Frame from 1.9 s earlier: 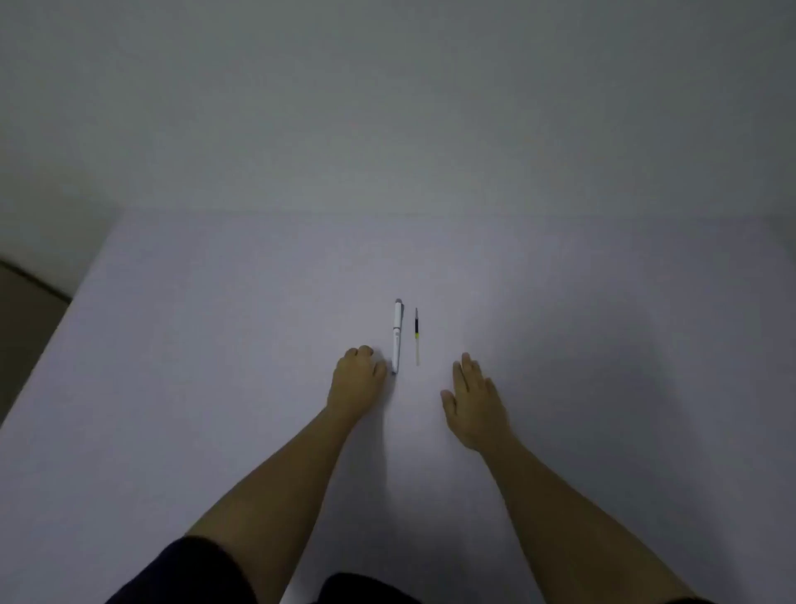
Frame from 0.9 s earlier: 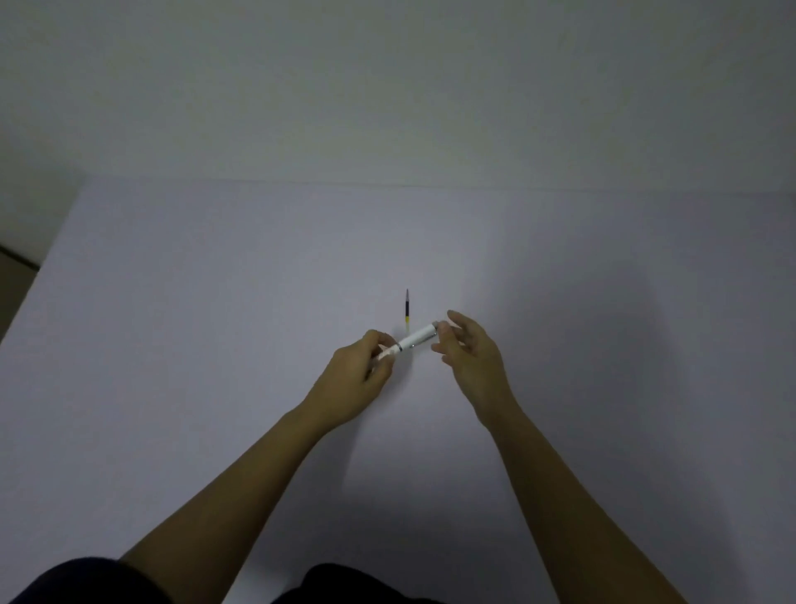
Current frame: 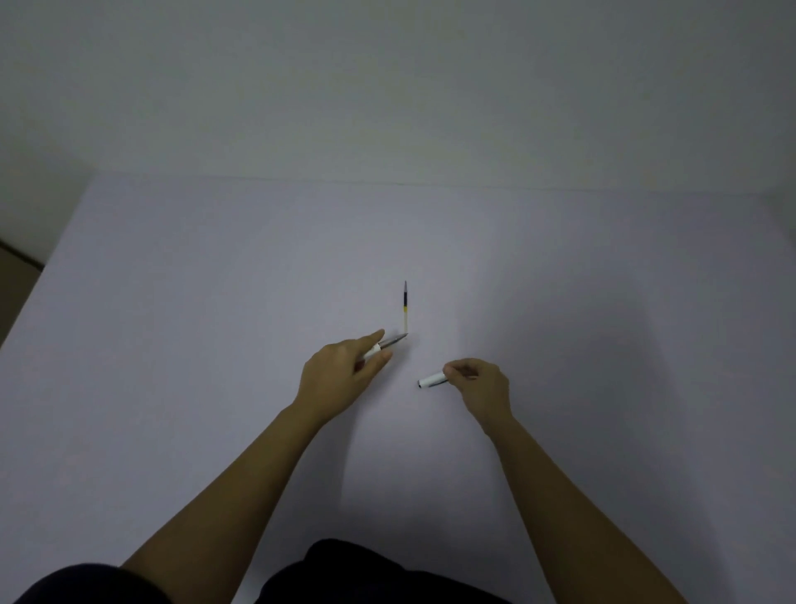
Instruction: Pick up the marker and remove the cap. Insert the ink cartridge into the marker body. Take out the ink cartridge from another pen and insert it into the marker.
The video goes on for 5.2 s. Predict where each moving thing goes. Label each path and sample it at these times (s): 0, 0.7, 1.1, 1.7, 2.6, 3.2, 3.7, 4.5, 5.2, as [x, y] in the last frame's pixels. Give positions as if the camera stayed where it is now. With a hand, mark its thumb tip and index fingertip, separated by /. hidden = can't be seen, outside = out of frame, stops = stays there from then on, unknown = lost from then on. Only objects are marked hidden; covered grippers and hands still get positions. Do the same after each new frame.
white pen barrel: [367, 355] [371, 355] [390, 356] [394, 353] [395, 362] [395, 356] [395, 354] [378, 350] [376, 348]
silver pen tip section: [393, 340] [401, 336] [419, 354] [422, 350] [438, 349] [436, 345] [431, 345] [444, 396] [442, 387]
left hand: [388, 348]/[384, 325] [377, 353]/[379, 362] [396, 359]/[385, 352] [396, 357]/[372, 363] [391, 373]/[391, 359] [388, 368]/[389, 354] [389, 366]/[389, 351] [376, 356]/[382, 351] [372, 354]/[380, 351]
right hand: [448, 369]/[446, 367] [461, 321]/[451, 321] [417, 348]/[417, 362] [421, 348]/[422, 346] [423, 360]/[422, 347] [429, 329]/[439, 361] [433, 338]/[440, 346] [453, 393]/[449, 387] [461, 372]/[467, 369]

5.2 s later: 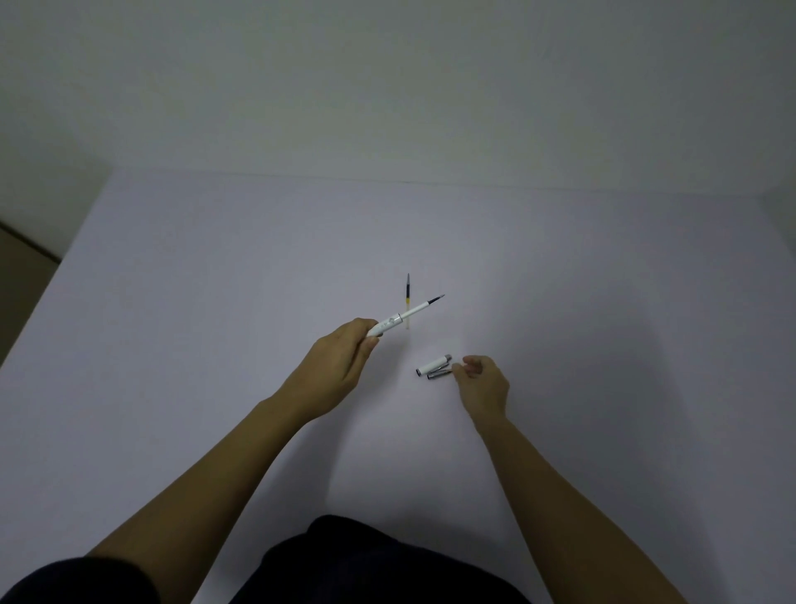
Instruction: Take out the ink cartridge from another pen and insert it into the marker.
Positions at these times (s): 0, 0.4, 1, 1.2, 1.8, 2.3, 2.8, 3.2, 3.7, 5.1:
white pen barrel: [379, 328] [390, 326] [374, 293] [370, 287] [377, 278] [369, 297] [381, 294] [380, 288] [373, 297] [384, 310]
silver pen tip section: [442, 374] [441, 371] [441, 371] [441, 371] [441, 371] [441, 371] [441, 371] [441, 371] [439, 372] [457, 281]
white ink cartridge: [412, 310] [419, 308] [428, 307] [423, 305] [427, 307] stops
black and yellow ink cartridge: [408, 300] [408, 300] [408, 300] [408, 300] [422, 286] [421, 255] [421, 253] [400, 269] [390, 280] [404, 301]
left hand: [376, 333]/[383, 332] [387, 333]/[390, 335] [370, 296]/[371, 300] [366, 290]/[368, 294] [374, 281]/[377, 286] [365, 300]/[372, 305] [376, 300]/[385, 295] [376, 294]/[380, 300] [370, 302]/[375, 311] [377, 314]/[385, 318]
right hand: [461, 360]/[466, 358] [432, 307]/[426, 298] [428, 288]/[435, 293] [423, 286]/[429, 290] [424, 282]/[427, 282] [424, 250]/[426, 245] [421, 251]/[425, 243] [430, 251]/[415, 261] [449, 362]/[460, 369] [473, 274]/[478, 268]

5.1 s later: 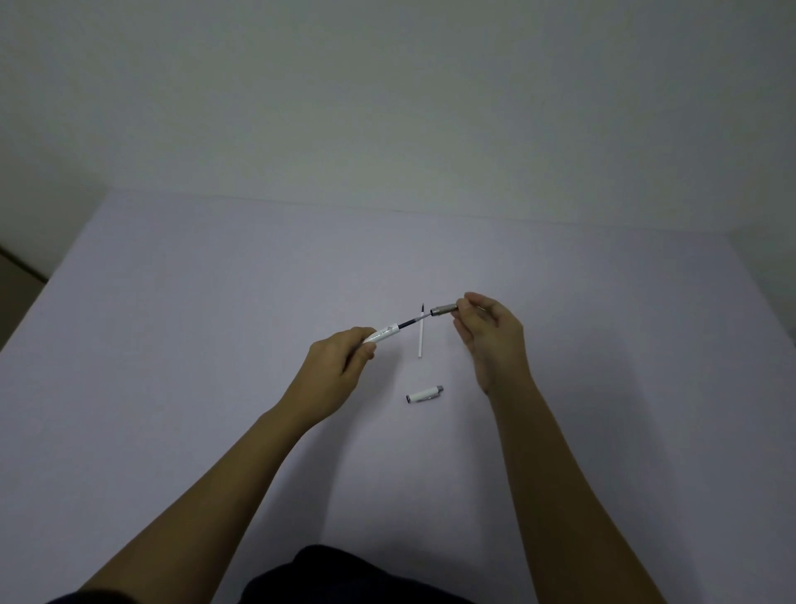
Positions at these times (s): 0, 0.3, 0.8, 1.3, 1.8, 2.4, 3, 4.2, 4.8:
silver pen tip section: [448, 309] [445, 310] [417, 328] [412, 328] [410, 322] [416, 326] [419, 321] stops
left hand: [369, 340]/[377, 344] [370, 340]/[377, 343] [371, 338]/[379, 337] [363, 334]/[367, 349] [365, 328]/[375, 325] [366, 334]/[377, 332] [366, 334]/[376, 329] stops
right hand: [463, 302]/[467, 297] [458, 303]/[462, 297] [427, 318]/[425, 327] [418, 331]/[414, 323] [419, 315]/[413, 312] [414, 328]/[416, 322] [413, 326]/[418, 318] [413, 317]/[416, 318] [412, 314]/[412, 316]

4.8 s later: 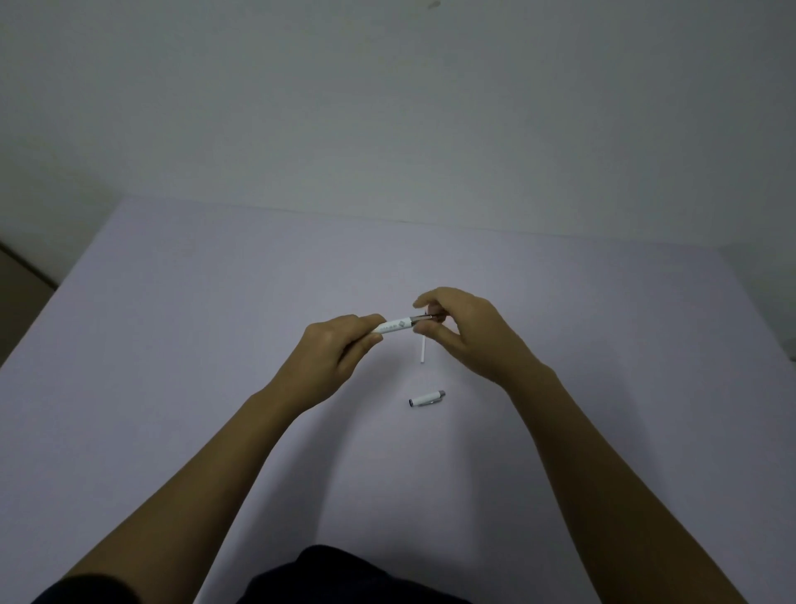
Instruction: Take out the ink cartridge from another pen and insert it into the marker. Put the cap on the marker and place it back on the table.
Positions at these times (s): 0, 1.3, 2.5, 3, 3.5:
white pen barrel: [387, 328] [358, 339] [381, 347] [392, 340] [395, 342]
white pen cap with clip: [427, 399] [440, 350] [405, 323] [394, 313] [396, 313]
silver pen tip section: [427, 316] [395, 331] hidden hidden hidden
left hand: [379, 331]/[387, 325] [348, 343]/[356, 347] [378, 351]/[369, 365] [394, 344]/[389, 355] [405, 345]/[392, 349]
right hand: [419, 316]/[418, 318] [444, 354]/[434, 340] [430, 326]/[438, 306] [436, 367]/[450, 348] [437, 365]/[450, 347]

